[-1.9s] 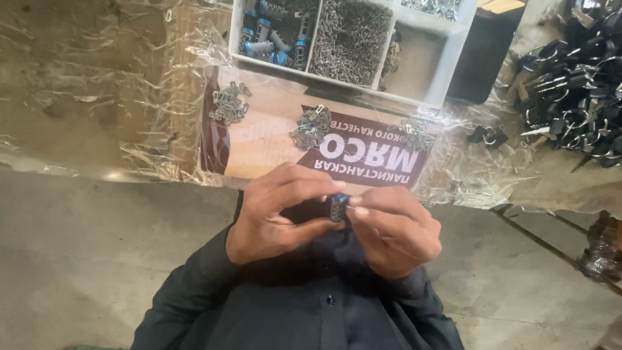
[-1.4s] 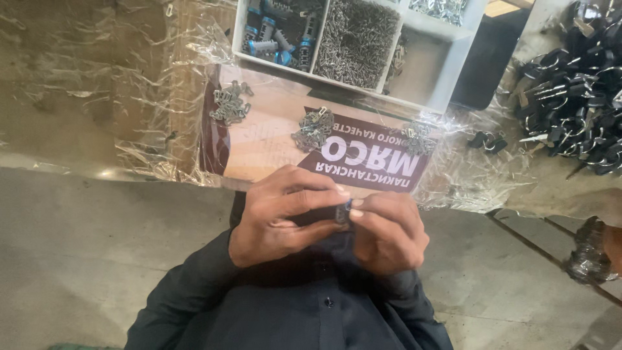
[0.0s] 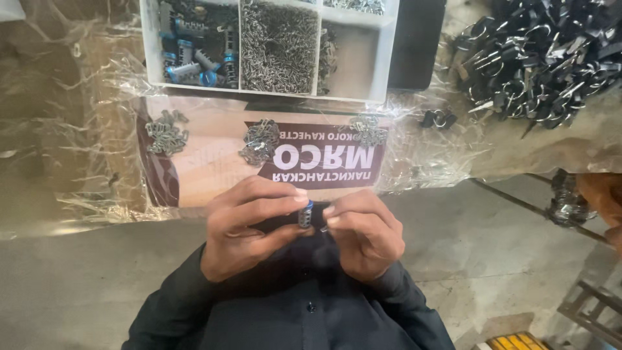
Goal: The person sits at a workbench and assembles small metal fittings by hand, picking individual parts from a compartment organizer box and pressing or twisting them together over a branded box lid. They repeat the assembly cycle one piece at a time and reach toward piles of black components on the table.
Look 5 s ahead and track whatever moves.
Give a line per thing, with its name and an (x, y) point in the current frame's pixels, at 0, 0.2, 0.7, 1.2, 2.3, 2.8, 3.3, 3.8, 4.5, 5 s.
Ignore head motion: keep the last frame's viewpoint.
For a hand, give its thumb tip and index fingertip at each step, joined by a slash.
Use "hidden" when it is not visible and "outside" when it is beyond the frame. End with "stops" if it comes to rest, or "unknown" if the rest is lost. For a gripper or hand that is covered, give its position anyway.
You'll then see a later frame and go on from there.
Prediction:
grey lock cylinder with blue end: (305, 215) (313, 217) (313, 212) (240, 202) (305, 210) (313, 211) (325, 205) (324, 210) (316, 201) (326, 204)
left hand: (304, 228)/(302, 200) (307, 235)/(309, 204) (310, 225)/(309, 201) (253, 219)/(230, 191) (305, 226)/(300, 195) (307, 222)/(307, 197) (316, 220)/(321, 194) (320, 223)/(321, 196) (317, 216)/(313, 189) (326, 217)/(324, 188)
right hand: (328, 216)/(337, 215) (328, 208)/(335, 208) (324, 206)/(330, 202) (280, 183)/(286, 156) (324, 211)/(333, 212) (319, 218)/(327, 213) (332, 216)/(335, 210) (335, 212)/(338, 208) (342, 176)/(366, 154) (335, 198)/(351, 181)

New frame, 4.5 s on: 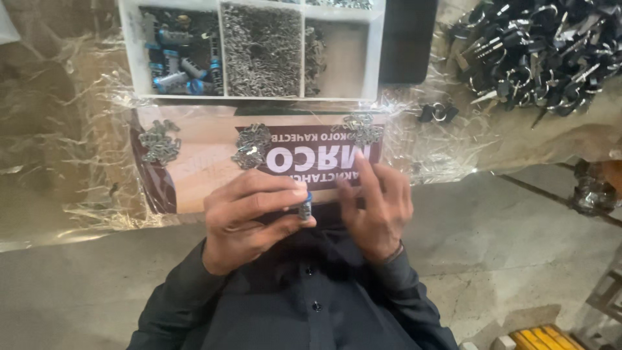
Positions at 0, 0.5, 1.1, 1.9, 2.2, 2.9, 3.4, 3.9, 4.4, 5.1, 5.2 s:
grey lock cylinder with blue end: (305, 206) (316, 209) (328, 222) (309, 219) (309, 224) (241, 203) (276, 213) (289, 221) (294, 218) (300, 218) (302, 217)
left hand: (308, 220)/(300, 194) (317, 221)/(312, 193) (322, 234)/(324, 209) (309, 232)/(305, 204) (304, 238)/(300, 213) (252, 218)/(229, 191) (280, 226)/(267, 201) (292, 237)/(281, 204) (297, 229)/(287, 201) (303, 235)/(296, 201) (303, 232)/(297, 201)
right hand: (337, 177)/(360, 154) (333, 199)/(346, 182) (338, 237)/(337, 231) (342, 222)/(346, 217) (323, 221)/(326, 218) (265, 186)/(272, 150) (309, 212)/(313, 209) (300, 218)/(306, 216) (308, 208)/(310, 215) (315, 209)/(324, 210) (316, 212)/(321, 214)

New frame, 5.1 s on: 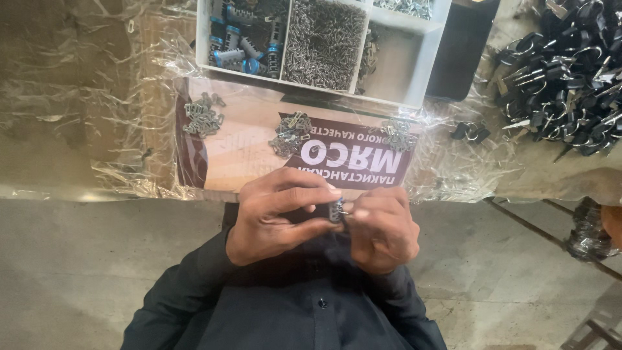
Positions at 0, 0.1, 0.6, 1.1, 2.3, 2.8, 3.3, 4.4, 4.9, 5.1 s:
grey lock cylinder with blue end: (335, 210) (336, 210) (340, 213) (339, 210) (339, 202) (343, 201) hidden (368, 192) (395, 132) hidden
black-headed keys on a ring: (470, 132) (470, 132) (470, 132) (470, 132) (470, 132) (470, 132) (470, 132) (375, 191) hidden hidden
left hand: (333, 227)/(335, 193) (334, 225)/(335, 193) (336, 225)/(340, 196) (338, 224)/(337, 194) (334, 216)/(335, 184) (340, 218)/(339, 183) (344, 217)/(355, 191) (356, 199)/(368, 180) (301, 184)/(290, 162) (284, 165)/(266, 133)
right hand: (347, 205)/(358, 206) (347, 208)/(355, 210) (347, 212)/(351, 211) (352, 172)/(375, 148) (365, 214)/(371, 210) (355, 208)/(357, 202) (352, 208)/(362, 189) (380, 195)/(388, 182) (403, 122)/(405, 112) (489, 77)/(495, 27)

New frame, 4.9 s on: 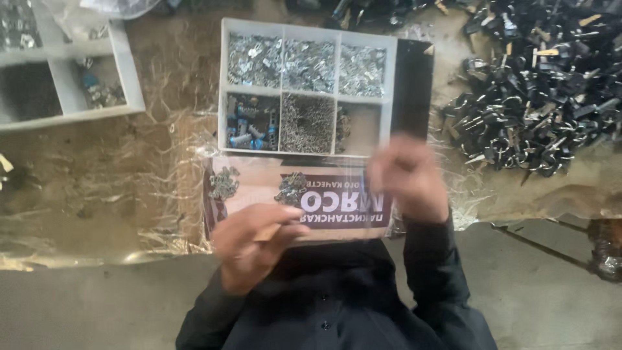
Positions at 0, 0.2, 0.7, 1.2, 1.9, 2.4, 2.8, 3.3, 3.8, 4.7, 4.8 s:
black-headed keys on a ring: hidden hidden hidden (373, 193) (385, 208) (404, 193) (419, 181) (438, 166) stops
grey lock cylinder with blue end: hidden hidden hidden hidden hidden hidden hidden hidden hidden (302, 146) (296, 122)
left hand: (302, 227)/(292, 212) (289, 215)/(273, 193) (314, 206)/(303, 183) (375, 210)/(387, 174) (364, 221)/(372, 206) (250, 131)/(254, 112) (251, 116)/(256, 104) (254, 125)/(258, 109) (316, 228)/(340, 195) (306, 160)/(299, 127) (296, 142)/(287, 104)
right hand: (371, 174)/(371, 167) (420, 139)/(416, 108) (470, 19)/(492, 2) (391, 210)/(404, 198) (395, 211)/(408, 195) (424, 203)/(429, 188) (435, 159)/(446, 157) (458, 199)/(466, 198) (353, 230)/(371, 197) (327, 149)/(333, 136) (316, 117)/(319, 101)

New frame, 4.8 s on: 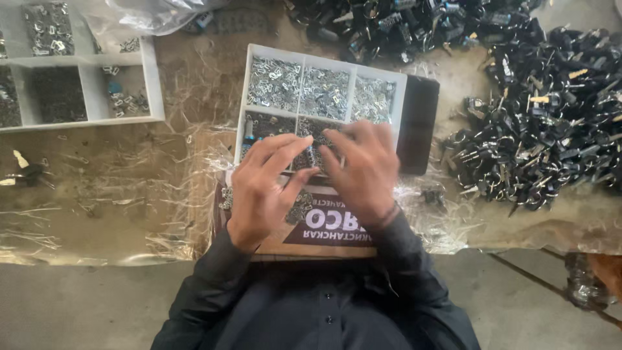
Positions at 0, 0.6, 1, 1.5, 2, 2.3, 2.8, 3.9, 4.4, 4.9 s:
left hand: (310, 172)/(307, 141) (310, 159)/(306, 131) (310, 161)/(311, 136) (307, 163)/(307, 134) (307, 157)/(303, 131) (303, 161)/(310, 136) (307, 157)/(302, 129) (308, 159)/(301, 132) (311, 163)/(305, 135) (314, 163)/(308, 137)
right hand: (328, 149)/(333, 136) (324, 150)/(325, 144) (322, 155)/(322, 149) (321, 145)/(325, 125) (320, 154)/(319, 146) (322, 159)/(321, 150) (325, 135)/(327, 128) (322, 149)/(321, 149) (330, 151)/(326, 152) (325, 156)/(326, 153)

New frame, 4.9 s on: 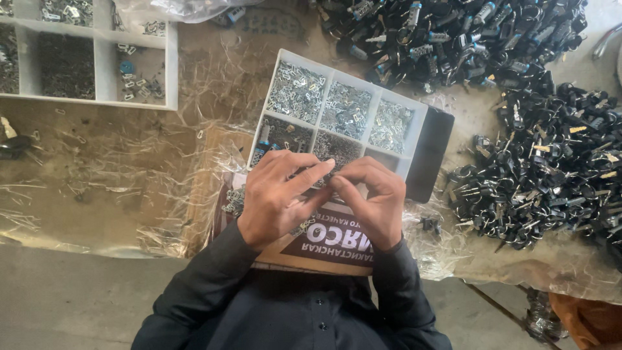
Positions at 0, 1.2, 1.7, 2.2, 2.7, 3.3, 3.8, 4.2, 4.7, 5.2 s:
grey lock cylinder with blue end: (328, 178) (326, 170) (329, 178) (327, 177) (326, 186) (311, 203) (265, 279) (336, 313) (353, 302) (349, 298)
left hand: (328, 188)/(329, 162) (326, 180)/(324, 157) (323, 183)/(328, 162) (321, 183)/(327, 162) (313, 188)/(329, 171) (319, 218)/(305, 189) (275, 294)/(255, 268) (336, 324)/(336, 301) (351, 313)/(355, 292) (344, 303)/(350, 287)
right hand: (338, 181)/(339, 177) (334, 176)/(336, 168) (339, 182)/(338, 172) (332, 180)/(331, 174) (331, 187)/(332, 179) (341, 243)/(353, 229) (304, 279)/(320, 250) (358, 306)/(357, 298) (362, 292)/(365, 285) (351, 298)/(358, 294)

